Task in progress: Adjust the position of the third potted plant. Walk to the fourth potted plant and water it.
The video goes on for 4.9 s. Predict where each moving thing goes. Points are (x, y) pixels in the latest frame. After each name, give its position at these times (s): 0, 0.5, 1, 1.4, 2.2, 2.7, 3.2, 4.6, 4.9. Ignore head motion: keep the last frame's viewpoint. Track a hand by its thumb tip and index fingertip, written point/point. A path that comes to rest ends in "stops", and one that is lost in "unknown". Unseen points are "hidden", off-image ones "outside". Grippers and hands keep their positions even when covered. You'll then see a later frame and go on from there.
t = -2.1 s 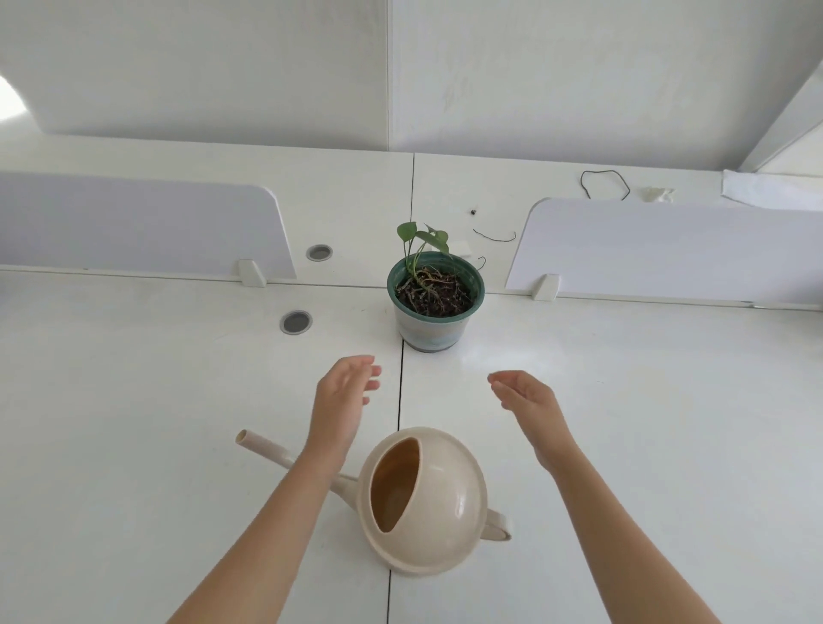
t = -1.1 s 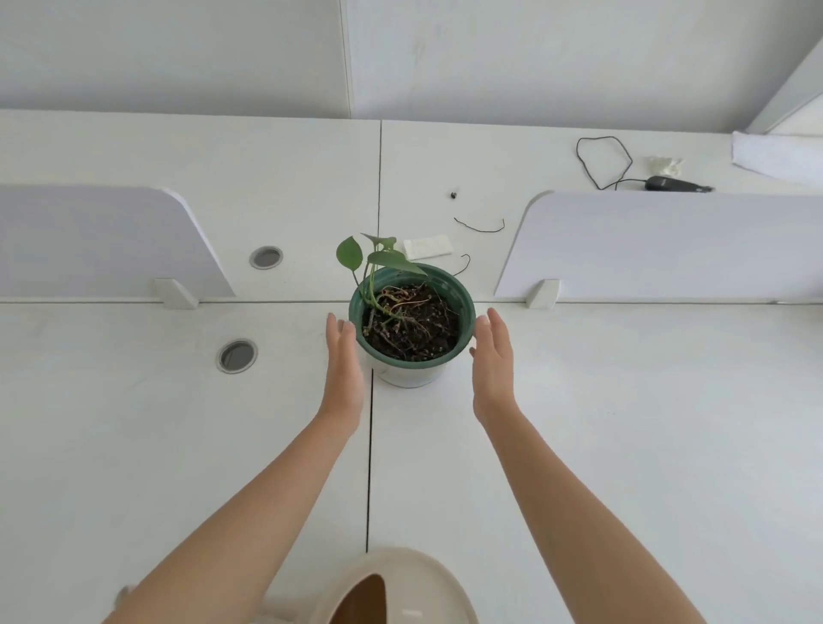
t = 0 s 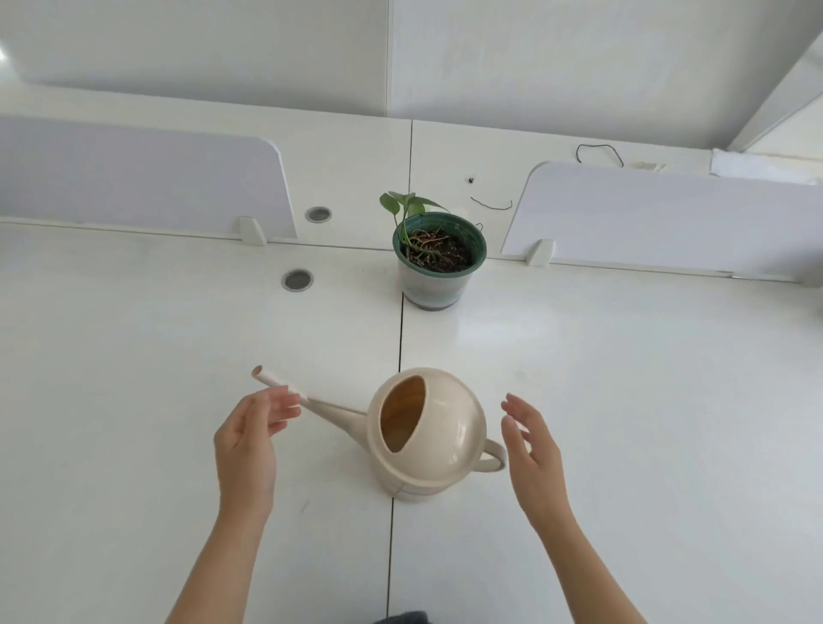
cream watering can: (426, 432) (426, 435) (425, 437) (424, 456) outside outside outside outside outside
left hand: (264, 395)/(293, 391) (297, 402)/(304, 394) (292, 404)/(299, 402) (247, 444)/(262, 446) outside unknown
right hand: (503, 419)/(499, 396) (491, 468)/(483, 438) (489, 463)/(486, 465) (508, 488)/(507, 492) outside outside outside outside outside

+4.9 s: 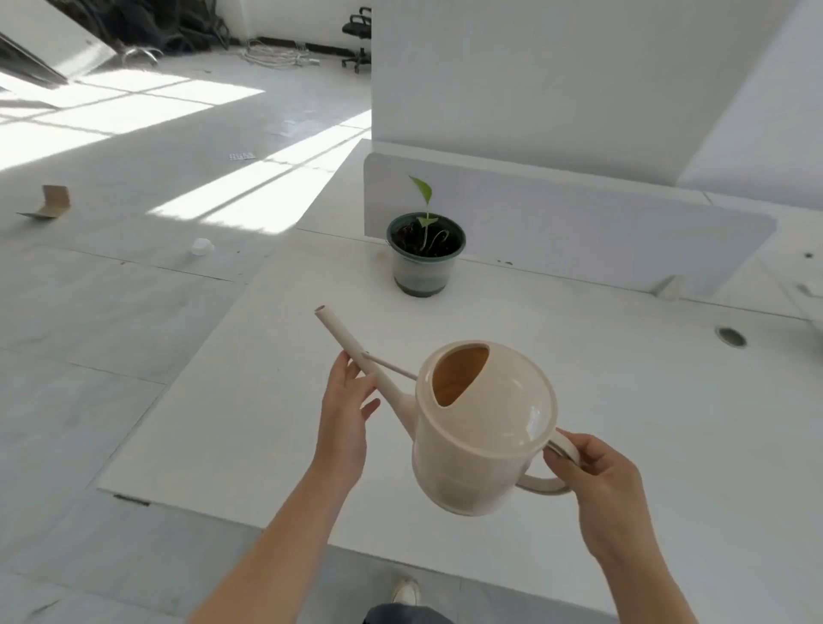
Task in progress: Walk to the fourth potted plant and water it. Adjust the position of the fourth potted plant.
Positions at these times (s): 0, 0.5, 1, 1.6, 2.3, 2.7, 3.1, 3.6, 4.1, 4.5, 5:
cream watering can: (481, 423) (508, 343) (492, 306) (501, 310) (481, 300) (482, 314) (492, 364) (442, 364) (400, 365) stops
left hand: (376, 372)/(371, 344) (443, 286)/(429, 273) (442, 257)/(452, 262) (455, 268)/(465, 272) (442, 254)/(450, 262) (439, 263)/(447, 270) (424, 302)/(431, 306) (362, 313)/(368, 314) (315, 320)/(323, 318) (327, 294)/(332, 291) (393, 223)/(404, 227)
right hand: (544, 453)/(541, 439) (555, 359)/(559, 343) (525, 302)/(530, 295) (530, 297)/(533, 289) (506, 287)/(508, 279) (511, 316)/(509, 302) (532, 389)/(526, 367) (487, 393)/(484, 382) (448, 387)/(445, 377) (435, 370)/(448, 332) (463, 246)/(473, 240)

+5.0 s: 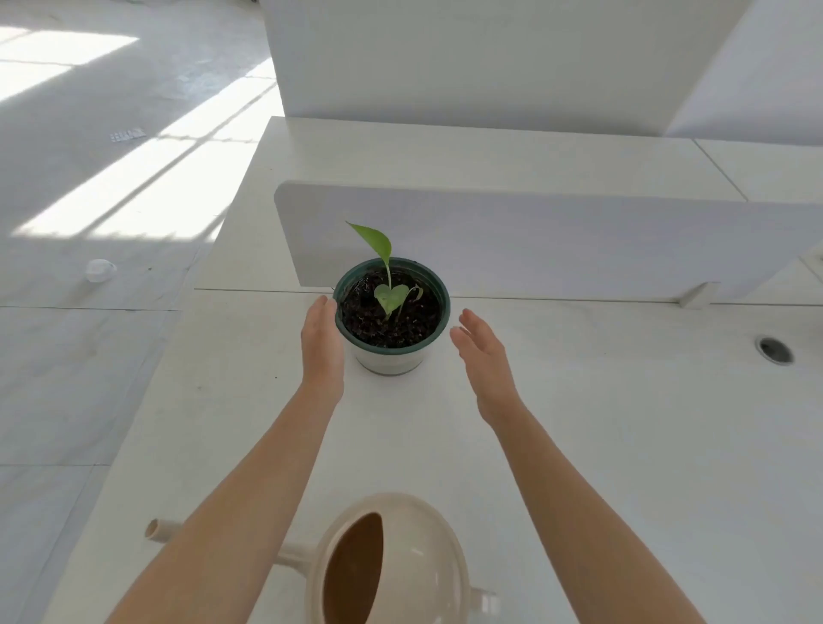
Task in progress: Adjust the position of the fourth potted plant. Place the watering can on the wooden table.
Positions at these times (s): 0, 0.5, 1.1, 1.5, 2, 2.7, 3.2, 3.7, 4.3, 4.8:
cream watering can: (388, 570) (388, 570) (388, 570) (388, 570) (388, 570) (392, 552) outside outside hidden hidden
left hand: (335, 307)/(353, 307) (342, 302)/(341, 302) (351, 315)/(336, 301) (187, 418)/(182, 390) (178, 560)/(178, 526) (232, 526)/(237, 522) (330, 588)/(340, 605) outside unknown
right hand: (450, 329)/(459, 307) (429, 297)/(439, 283) (429, 295)/(429, 288) (484, 412)/(475, 382) (478, 575)/(457, 570) (479, 567)/(460, 586) outside unknown

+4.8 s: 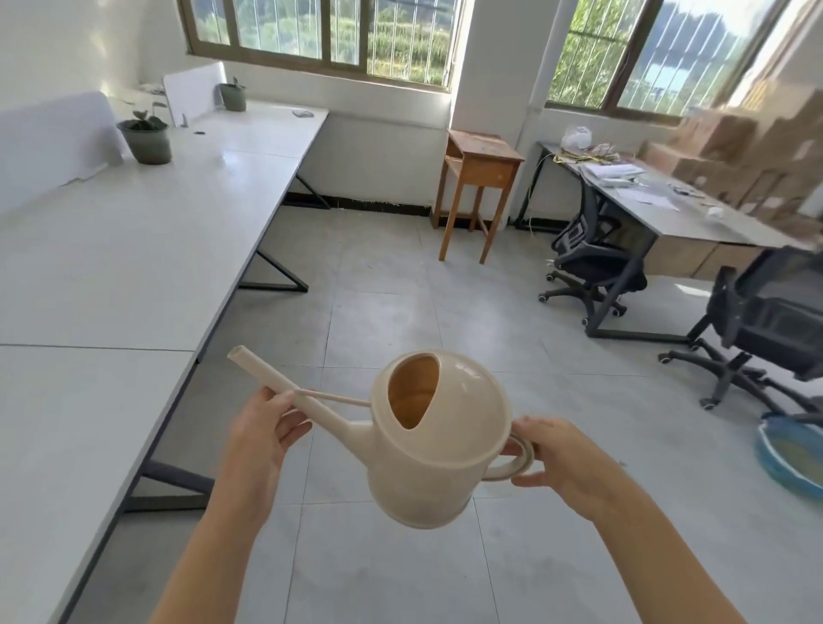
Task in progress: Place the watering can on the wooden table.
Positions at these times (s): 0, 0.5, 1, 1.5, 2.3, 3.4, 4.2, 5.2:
cream watering can: (437, 435) (461, 316) (481, 242) (487, 200) (528, 174) (531, 147) (522, 133) (496, 126)
left hand: (292, 392)/(306, 388) (369, 275)/(382, 274) (413, 213)/(423, 209) (441, 172)/(443, 173) (492, 153)/(497, 150) (502, 132)/(510, 127) (500, 120)/(505, 118) (475, 114)/(478, 112)
right hand: (498, 424)/(502, 446) (500, 300)/(500, 314) (514, 226)/(519, 233) (510, 186)/(512, 195) (550, 160)/(548, 167) (546, 132)/(543, 143) (536, 121)/(534, 124) (507, 115)/(504, 120)

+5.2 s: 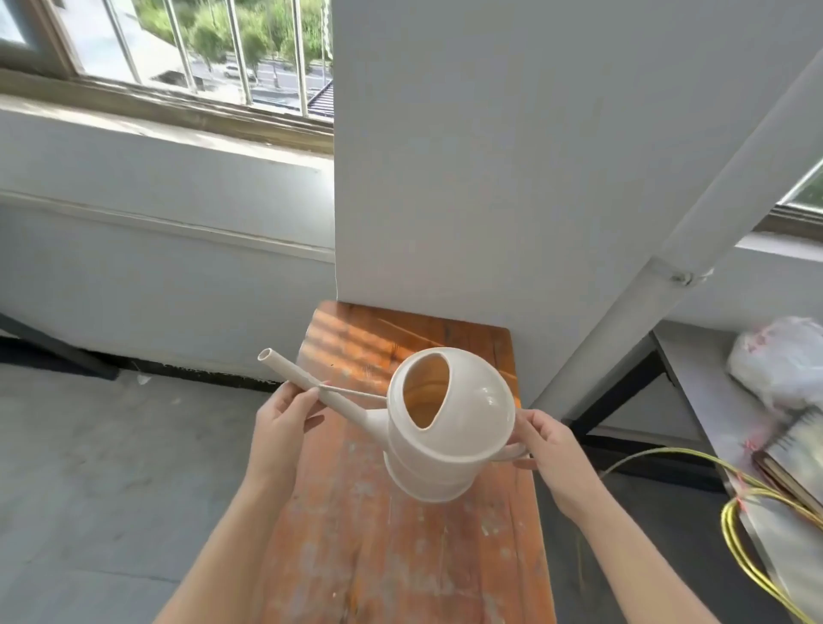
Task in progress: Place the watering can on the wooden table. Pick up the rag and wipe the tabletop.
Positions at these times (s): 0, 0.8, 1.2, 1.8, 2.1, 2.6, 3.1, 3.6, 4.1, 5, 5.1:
cream watering can: (447, 421) (440, 328) (438, 331) (441, 329) (441, 329) (441, 329) hidden hidden hidden hidden hidden
left hand: (313, 391)/(330, 384) (354, 302)/(362, 294) (353, 307)/(359, 298) (287, 457)/(299, 445) outside outside unknown
right hand: (507, 406)/(494, 415) (483, 315)/(479, 319) (478, 317)/(474, 320) (472, 440)/(474, 435) (419, 593)/(421, 572) outside unknown

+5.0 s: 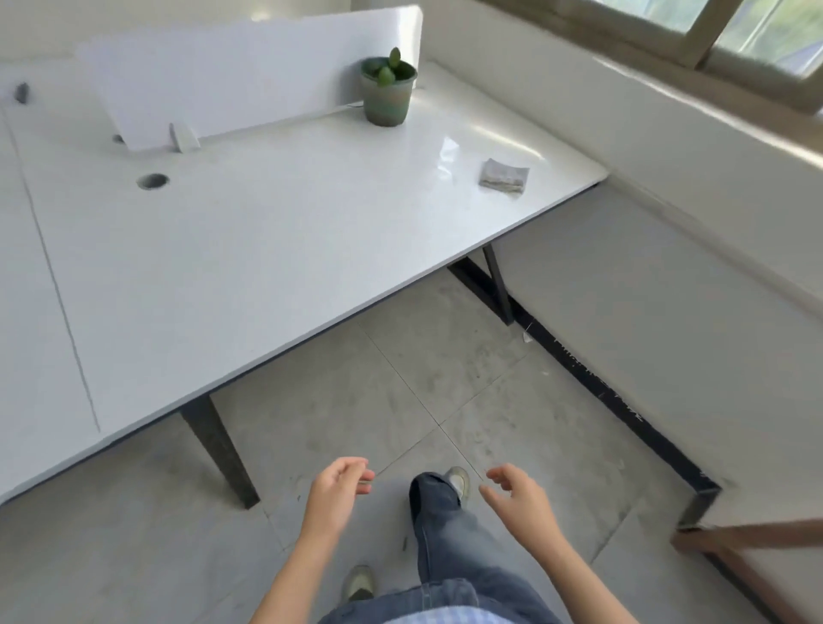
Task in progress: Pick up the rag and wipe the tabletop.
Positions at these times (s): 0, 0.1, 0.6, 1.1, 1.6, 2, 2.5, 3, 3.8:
gray folded rag: (503, 176) (503, 176) (503, 176) (503, 176) (503, 176) (506, 181) (493, 184) (499, 154) (440, 130)
left hand: (361, 464)/(374, 468) (366, 428)/(378, 431) (486, 295)/(497, 297) (523, 213)/(531, 216) (489, 183)/(498, 182) (474, 184)/(481, 181) (470, 187)/(462, 189) (422, 185)/(403, 185) (412, 186)/(392, 197)
right hand: (482, 481)/(483, 472) (494, 443)/(495, 436) (567, 335)/(567, 333) (593, 272)/(595, 271) (558, 198)/(557, 200) (528, 174)/(525, 176) (517, 183)/(516, 176) (513, 132)/(503, 135) (437, 124)/(442, 115)

